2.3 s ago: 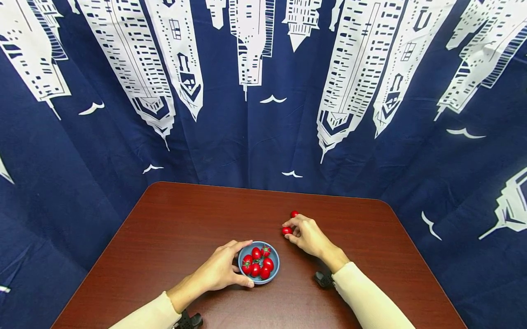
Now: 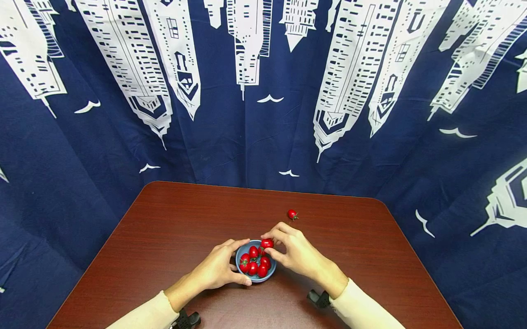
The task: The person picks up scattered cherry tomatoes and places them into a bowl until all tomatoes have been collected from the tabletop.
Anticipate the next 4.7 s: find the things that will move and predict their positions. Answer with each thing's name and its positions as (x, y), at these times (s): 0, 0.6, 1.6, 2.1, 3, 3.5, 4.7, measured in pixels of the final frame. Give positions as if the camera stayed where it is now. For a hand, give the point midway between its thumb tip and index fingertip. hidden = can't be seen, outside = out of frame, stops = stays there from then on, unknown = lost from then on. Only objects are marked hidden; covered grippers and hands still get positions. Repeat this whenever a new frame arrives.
oval red cherry tomato: (267, 244) (262, 251) (259, 261) stops
right hand: (269, 245) (265, 253) (267, 251) (276, 240) (296, 219) stops

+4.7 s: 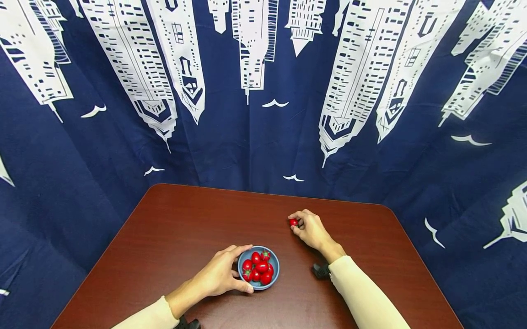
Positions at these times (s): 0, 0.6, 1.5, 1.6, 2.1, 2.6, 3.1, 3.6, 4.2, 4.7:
red cherry tomato with green stem: (293, 222) (291, 224) (279, 232) (278, 233) (271, 237) (264, 243) (256, 249) (254, 251) (250, 255) (250, 255)
right hand: (297, 223) (294, 225) (282, 233) (280, 234) (273, 239) (265, 246) (258, 252) stops

